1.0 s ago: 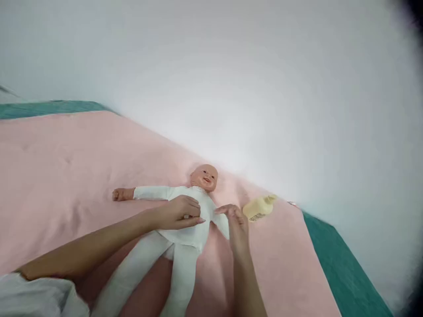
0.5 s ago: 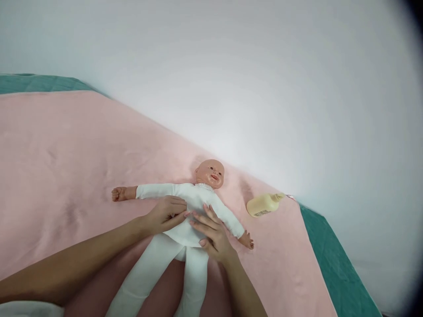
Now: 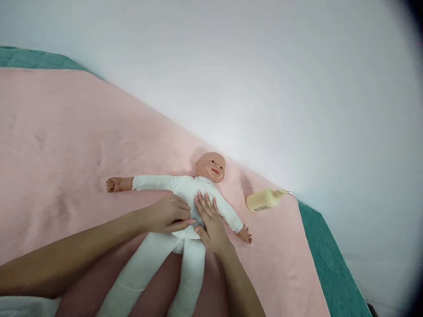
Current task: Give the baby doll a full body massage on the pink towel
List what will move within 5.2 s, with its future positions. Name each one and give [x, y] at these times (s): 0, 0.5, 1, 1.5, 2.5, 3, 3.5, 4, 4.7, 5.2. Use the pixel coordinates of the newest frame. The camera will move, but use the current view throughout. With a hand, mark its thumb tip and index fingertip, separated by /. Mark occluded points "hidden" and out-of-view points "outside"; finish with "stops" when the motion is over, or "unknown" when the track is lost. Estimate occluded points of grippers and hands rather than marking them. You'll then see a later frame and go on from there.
left hand: [193, 220]/[177, 226] [194, 218]/[182, 224] [191, 259]/[207, 245] [196, 218]/[208, 215] [187, 190]/[193, 178] [187, 190]/[193, 179] [187, 190]/[194, 179] [192, 230]/[211, 224] [194, 220]/[208, 201] [189, 191]/[196, 179]
right hand: [193, 229]/[195, 198] [210, 206]/[216, 193] [211, 205]/[217, 193] [211, 206]/[216, 192] [202, 238]/[182, 231] [201, 219]/[195, 203] [212, 207]/[214, 194] [214, 207]/[215, 196] stops

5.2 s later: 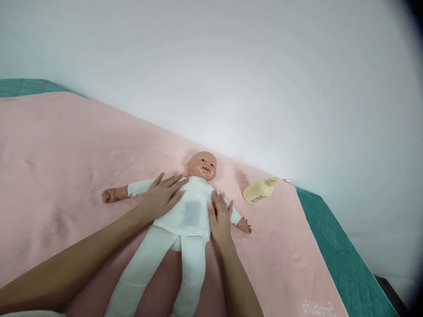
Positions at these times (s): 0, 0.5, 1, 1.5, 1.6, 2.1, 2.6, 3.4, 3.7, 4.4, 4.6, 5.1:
left hand: [183, 191]/[188, 180] [183, 192]/[189, 180] [183, 192]/[189, 180] [183, 192]/[189, 180] [183, 193]/[189, 180] [188, 220]/[201, 212] [190, 217]/[200, 209] [179, 191]/[186, 180] stops
right hand: [210, 204]/[213, 192] [198, 245]/[179, 224] [198, 237]/[181, 216] [205, 208]/[200, 195] [208, 205]/[205, 194] [211, 204]/[210, 194] [211, 205]/[209, 194] [210, 207]/[209, 193] [196, 236]/[182, 229] [197, 230]/[184, 213] [196, 223]/[188, 206] [198, 216]/[198, 197]

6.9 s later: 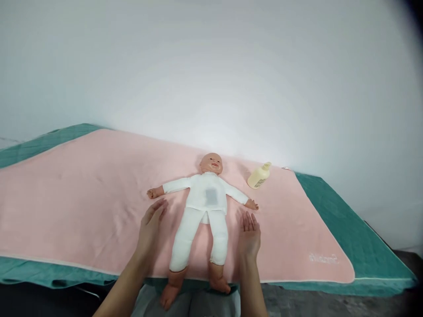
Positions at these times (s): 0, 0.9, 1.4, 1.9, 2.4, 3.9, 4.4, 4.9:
left hand: [162, 206]/[163, 200] [156, 188]/[156, 186] [157, 176]/[159, 177] [161, 174]/[158, 172] [205, 202]/[211, 200] unknown
right hand: [256, 222]/[251, 215] [254, 207]/[251, 202] [254, 193]/[254, 195] [258, 191]/[259, 191] [221, 211]/[217, 204] [256, 199]/[256, 198] [252, 199]/[259, 196] [218, 211]/[219, 204]

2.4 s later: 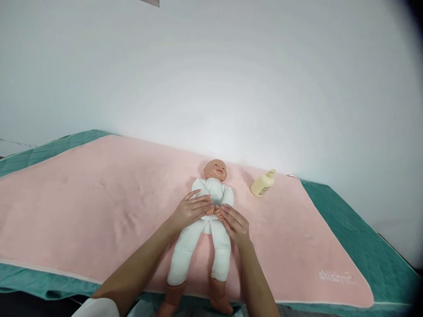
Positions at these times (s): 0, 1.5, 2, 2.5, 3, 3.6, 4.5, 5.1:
right hand: [224, 220]/[220, 212] [261, 208]/[261, 207] [256, 208]/[264, 204] [221, 221]/[222, 212] [227, 217]/[228, 209] [264, 208]/[264, 203] [261, 206]/[261, 204] [223, 219]/[225, 210]

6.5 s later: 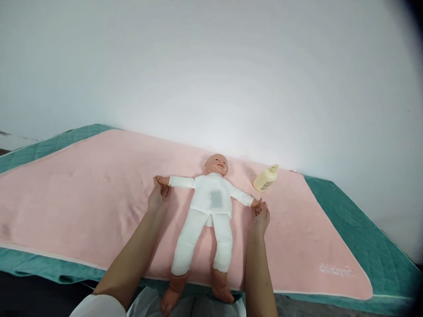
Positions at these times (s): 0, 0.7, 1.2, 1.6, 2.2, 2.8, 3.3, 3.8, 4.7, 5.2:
right hand: [266, 204]/[262, 202] [263, 202]/[266, 200] [233, 210]/[234, 201] [222, 215]/[219, 208] [234, 210]/[236, 200] [263, 204]/[261, 202] [263, 203]/[264, 202] [227, 213]/[230, 203] [224, 215]/[226, 204] [268, 205]/[264, 200]

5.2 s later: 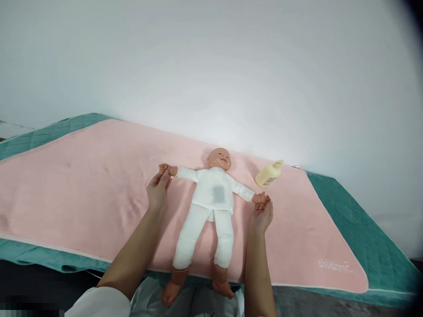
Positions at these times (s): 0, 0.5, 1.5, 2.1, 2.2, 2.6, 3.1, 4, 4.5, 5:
left hand: [169, 173]/[169, 170] [161, 176]/[164, 176] [208, 208]/[212, 190] [207, 203]/[211, 190] [202, 197]/[205, 183] [165, 171]/[171, 168] [158, 177]/[161, 177] [209, 205]/[213, 190] [209, 205]/[217, 195] [199, 194]/[201, 181]
right hand: [270, 201]/[266, 196] [269, 202]/[264, 200] [225, 212]/[227, 202] [226, 211]/[227, 201] [234, 208]/[236, 197] [267, 203]/[266, 196] [268, 202]/[264, 201] [228, 210]/[232, 201] [221, 213]/[222, 205] [245, 204]/[248, 195]

